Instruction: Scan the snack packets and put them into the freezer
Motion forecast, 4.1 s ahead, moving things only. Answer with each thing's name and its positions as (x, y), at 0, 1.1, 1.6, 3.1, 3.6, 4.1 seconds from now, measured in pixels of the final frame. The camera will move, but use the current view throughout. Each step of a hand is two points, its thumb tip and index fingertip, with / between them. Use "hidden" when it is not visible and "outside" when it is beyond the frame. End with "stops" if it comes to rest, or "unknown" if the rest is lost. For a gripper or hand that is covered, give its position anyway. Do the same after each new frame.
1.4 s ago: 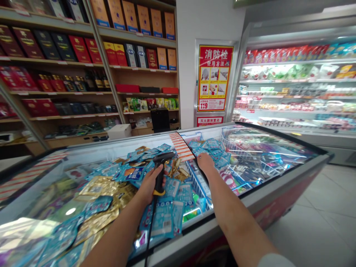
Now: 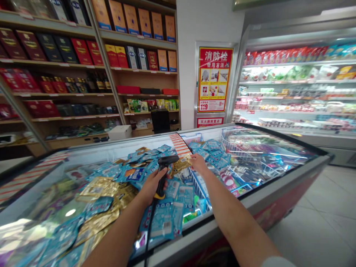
black and yellow barcode scanner: (164, 172) (163, 172) (161, 172) (147, 171) (149, 172) (152, 170)
gold snack packet: (182, 163) (191, 154) (199, 151) (201, 157) stops
left hand: (169, 168)/(168, 174) (169, 167)/(168, 176) (167, 167)/(168, 176) (152, 165)/(153, 174) (155, 167)/(154, 175) (157, 165)/(158, 174)
right hand: (190, 159)/(189, 159) (200, 154)/(200, 152) (203, 156)/(206, 149) (186, 155)/(187, 155) (187, 158)/(186, 159) unknown

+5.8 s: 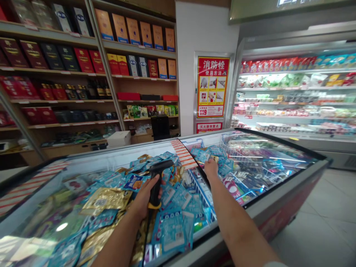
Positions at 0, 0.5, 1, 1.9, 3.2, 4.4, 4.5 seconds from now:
gold snack packet: hidden hidden (179, 175) (189, 166) (177, 162) (200, 158) (198, 159)
right hand: (206, 162)/(204, 164) (202, 162)/(203, 157) (184, 169)/(184, 169) (200, 159)/(198, 159) (183, 167)/(182, 165) (205, 165)/(203, 164) (201, 163)/(199, 163)

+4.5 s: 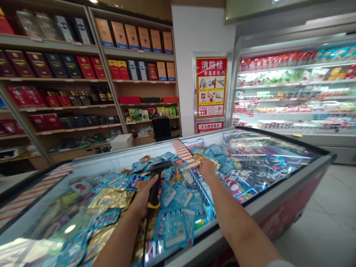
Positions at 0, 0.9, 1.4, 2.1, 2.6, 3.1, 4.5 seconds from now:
blue snack packet: hidden (189, 162) (185, 163) (186, 164) (194, 162) (204, 159) hidden
right hand: (201, 162)/(200, 162) (193, 166)/(192, 163) (190, 166)/(189, 164) (191, 166)/(190, 165) (196, 165)/(193, 159) (207, 165)/(203, 160) (191, 160)/(188, 160)

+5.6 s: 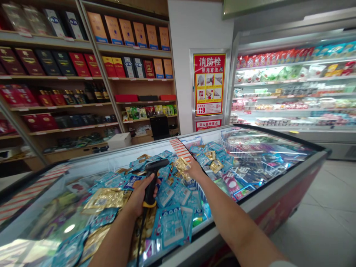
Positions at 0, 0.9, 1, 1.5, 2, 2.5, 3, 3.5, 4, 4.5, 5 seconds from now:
gold snack packet: (182, 167) (184, 158) (184, 160) (185, 165) (181, 164) (181, 163) (189, 159) (200, 159) (204, 161) stops
blue snack packet: hidden hidden hidden hidden hidden hidden hidden hidden (164, 173) (166, 171) (181, 162)
right hand: (183, 174)/(187, 157) (189, 164)/(191, 159) (189, 165)/(190, 160) (188, 159)/(188, 155) (182, 165)/(183, 159) (182, 165)/(183, 161) (192, 160)/(191, 156) (204, 162)/(201, 157) (191, 163)/(188, 160) (165, 174)/(170, 164) (185, 161)/(187, 161)

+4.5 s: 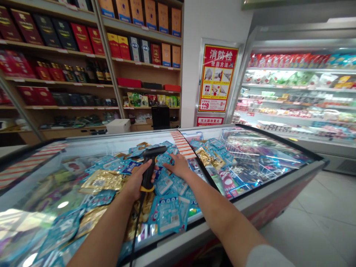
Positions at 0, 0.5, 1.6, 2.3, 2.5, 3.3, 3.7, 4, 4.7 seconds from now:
black and yellow barcode scanner: (150, 165) (152, 166) (154, 168) (151, 166) (150, 166) (143, 162) (136, 160) (138, 162) (143, 165)
blue snack packet: (166, 160) (182, 154) (185, 150) (200, 148) (198, 147) hidden hidden hidden hidden
left hand: (153, 161)/(157, 169) (156, 162)/(159, 172) (158, 164)/(160, 174) (156, 162)/(159, 171) (155, 161)/(158, 171) (145, 160)/(150, 163) (138, 159)/(144, 164) (141, 159)/(146, 165) (147, 161)/(149, 168)
right hand: (163, 164)/(169, 155) (184, 154)/(187, 154) (186, 154)/(190, 153) (205, 153)/(204, 145) (202, 157)/(201, 146) (195, 154)/(192, 150) (168, 163)/(169, 164) (170, 165)/(173, 164) (179, 160)/(178, 159)

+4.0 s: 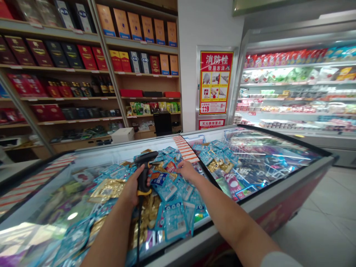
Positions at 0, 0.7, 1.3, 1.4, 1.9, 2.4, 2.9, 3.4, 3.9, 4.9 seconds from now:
black and yellow barcode scanner: (143, 169) (148, 171) (153, 175) (154, 175) (155, 177) (152, 171) (154, 173) (153, 172) (149, 171) (146, 170)
blue snack packet: (175, 166) (176, 164) (184, 160) (184, 160) (184, 158) (188, 156) (190, 155) (204, 153) (204, 154) (197, 157)
left hand: (146, 166)/(151, 171) (152, 167)/(154, 174) (158, 170)/(159, 180) (159, 170)/(160, 181) (160, 171)/(161, 181) (156, 168)/(158, 177) (160, 170)/(162, 180) (157, 168)/(160, 177) (154, 167)/(156, 175) (149, 166)/(152, 169)
right hand: (175, 170)/(177, 169) (183, 165)/(181, 164) (185, 163)/(185, 160) (185, 162)/(186, 161) (187, 161)/(187, 159) (190, 159)/(190, 158) (191, 158)/(192, 157) (205, 155)/(205, 152) (207, 159)/(208, 154) (200, 158)/(199, 153)

